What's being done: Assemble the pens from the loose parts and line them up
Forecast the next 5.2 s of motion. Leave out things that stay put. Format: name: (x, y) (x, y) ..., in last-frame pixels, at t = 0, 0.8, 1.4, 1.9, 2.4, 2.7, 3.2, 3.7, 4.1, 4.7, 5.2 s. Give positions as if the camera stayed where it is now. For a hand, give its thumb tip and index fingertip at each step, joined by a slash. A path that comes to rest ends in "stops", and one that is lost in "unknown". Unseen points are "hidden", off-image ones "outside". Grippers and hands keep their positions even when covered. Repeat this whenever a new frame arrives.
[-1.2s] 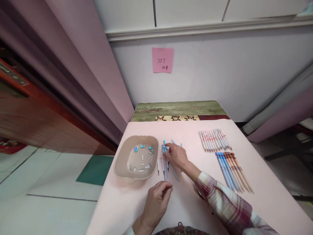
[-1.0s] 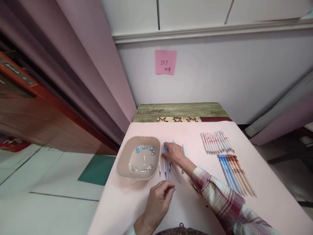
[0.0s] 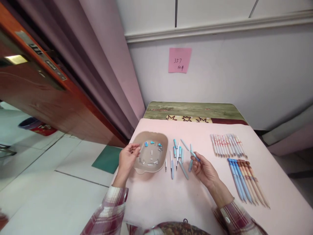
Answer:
blue upper pen barrel: (196, 157) (190, 161) (183, 164) (179, 161) (180, 163) (181, 162) (185, 163) (182, 165) stops
left hand: (141, 148)/(140, 147) (145, 154)/(147, 155) (153, 150)/(153, 151) (178, 152)/(176, 152) (178, 153)/(177, 153) (180, 156)/(179, 156) (157, 149)/(156, 149) (142, 156)/(145, 157) (157, 161)/(161, 163) (162, 157)/(163, 160) (179, 152)/(178, 151)
right hand: (195, 154)/(195, 155) (191, 157)/(186, 158) (184, 162)/(181, 162) (181, 163)/(179, 163) (181, 163)/(179, 163) (182, 163)/(179, 162) (186, 165)/(183, 163) (184, 165)/(181, 164) stops

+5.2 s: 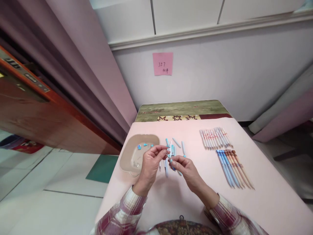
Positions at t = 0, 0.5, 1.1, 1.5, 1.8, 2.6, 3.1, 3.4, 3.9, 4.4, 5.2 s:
blue upper pen barrel: (171, 161) (173, 160) (172, 162) (171, 159) (174, 159) (173, 159) (171, 161) (171, 160) (171, 163) (172, 167) (173, 182)
left hand: (167, 150)/(167, 149) (171, 154)/(173, 154) (172, 159)/(172, 157) (170, 158)/(170, 156) (156, 152)/(155, 150) (141, 161)/(144, 162) (149, 166)/(152, 167) (152, 156)/(153, 158) (168, 156)/(167, 155) (170, 163)/(168, 161) (172, 179)/(172, 174)
right hand: (172, 162)/(170, 163) (174, 162)/(172, 163) (174, 162)/(170, 163) (171, 165)/(169, 161) (173, 164)/(172, 160) (174, 163)/(174, 162) (171, 165)/(172, 164) (171, 165)/(171, 164) (172, 168)/(171, 166) (174, 174)/(173, 172) (174, 188)/(171, 184)

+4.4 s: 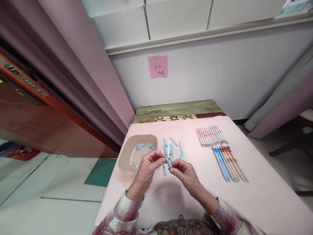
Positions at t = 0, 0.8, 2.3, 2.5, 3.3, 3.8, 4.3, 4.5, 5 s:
blue upper pen barrel: (169, 163) (170, 177) (172, 198) (169, 186) (166, 166) (173, 176) (174, 196) (175, 197) (175, 190)
pale blue tapered pen barrel: (164, 170) hidden (170, 166) (181, 163) (177, 156) (174, 159) stops
left hand: (166, 159)/(165, 158) (169, 174)/(168, 170) (170, 193)/(173, 193) (168, 181)/(171, 180) (164, 161)/(167, 160) (172, 173)/(175, 171) (173, 197)/(176, 194) (173, 199)/(177, 196) (174, 190)/(177, 186)
right hand: (170, 169)/(170, 168) (171, 183)/(168, 180) (173, 169)/(175, 170) (183, 162)/(185, 165) (177, 160)/(181, 162) (187, 156)/(186, 158) (161, 164)/(159, 164) (158, 169)/(160, 169) (165, 155)/(167, 154)

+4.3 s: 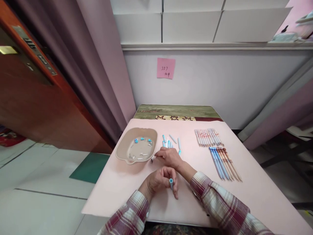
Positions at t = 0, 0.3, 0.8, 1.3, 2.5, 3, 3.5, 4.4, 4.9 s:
blue upper pen barrel: (172, 184) (172, 185) (173, 179) (170, 180) (170, 166) (171, 167) (173, 173) stops
pale blue tapered pen barrel: (179, 144) (179, 144) (179, 144) (179, 144) (179, 144) (179, 144) (179, 144) (181, 140) (187, 136)
white ink refill: (152, 159) hidden hidden hidden (181, 156) (184, 157) (180, 159) (177, 156) (177, 155)
left hand: (171, 184)/(173, 183) (171, 186)/(174, 185) (171, 178)/(174, 176) (169, 179)/(172, 179) (171, 163)/(173, 160) (172, 164)/(174, 162) (176, 166)/(178, 167) (175, 166)/(176, 166) (175, 165)/(176, 165)
right hand: (158, 157)/(156, 157) (155, 163)/(156, 163) (163, 150)/(165, 150) (163, 150)/(161, 148) (191, 154)/(188, 156) (192, 154)/(189, 155) (178, 152)/(181, 157) (184, 145)/(184, 146) (190, 129)/(189, 132)

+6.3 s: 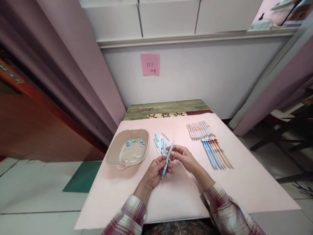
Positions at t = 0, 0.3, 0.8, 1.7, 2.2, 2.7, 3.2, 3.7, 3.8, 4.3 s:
left hand: (167, 161)/(169, 161) (168, 161)/(169, 161) (169, 162)/(171, 161) (168, 163)/(172, 163) (169, 165)/(172, 161) (170, 166)/(170, 158) (168, 162)/(172, 165) (171, 166)/(173, 167) stops
right hand: (172, 153)/(167, 150) (172, 154)/(168, 151) (170, 156)/(172, 158) (171, 155)/(169, 156) (170, 157)/(168, 155) (171, 158)/(168, 157) (172, 154)/(169, 153) (171, 157)/(171, 158) stops

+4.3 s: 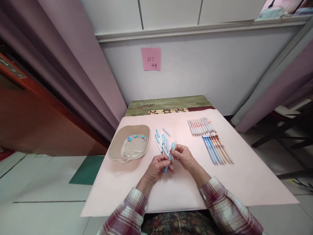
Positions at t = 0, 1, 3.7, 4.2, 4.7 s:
blue upper pen barrel: (167, 166) (169, 155) (172, 137) (178, 133) (178, 132)
pale blue tapered pen barrel: (173, 149) (178, 143) (177, 150) (188, 142) (190, 138)
small blue pen cap: (130, 139) (130, 139) hidden (171, 133) (169, 126)
left hand: (170, 162)/(172, 163) (162, 152)/(172, 156) (126, 136)/(127, 133) (173, 133)/(171, 132) (169, 125)/(167, 124)
right hand: (171, 152)/(171, 153) (177, 144)/(176, 143) (177, 145)/(173, 148) (188, 141)/(185, 142) (190, 137)/(187, 139)

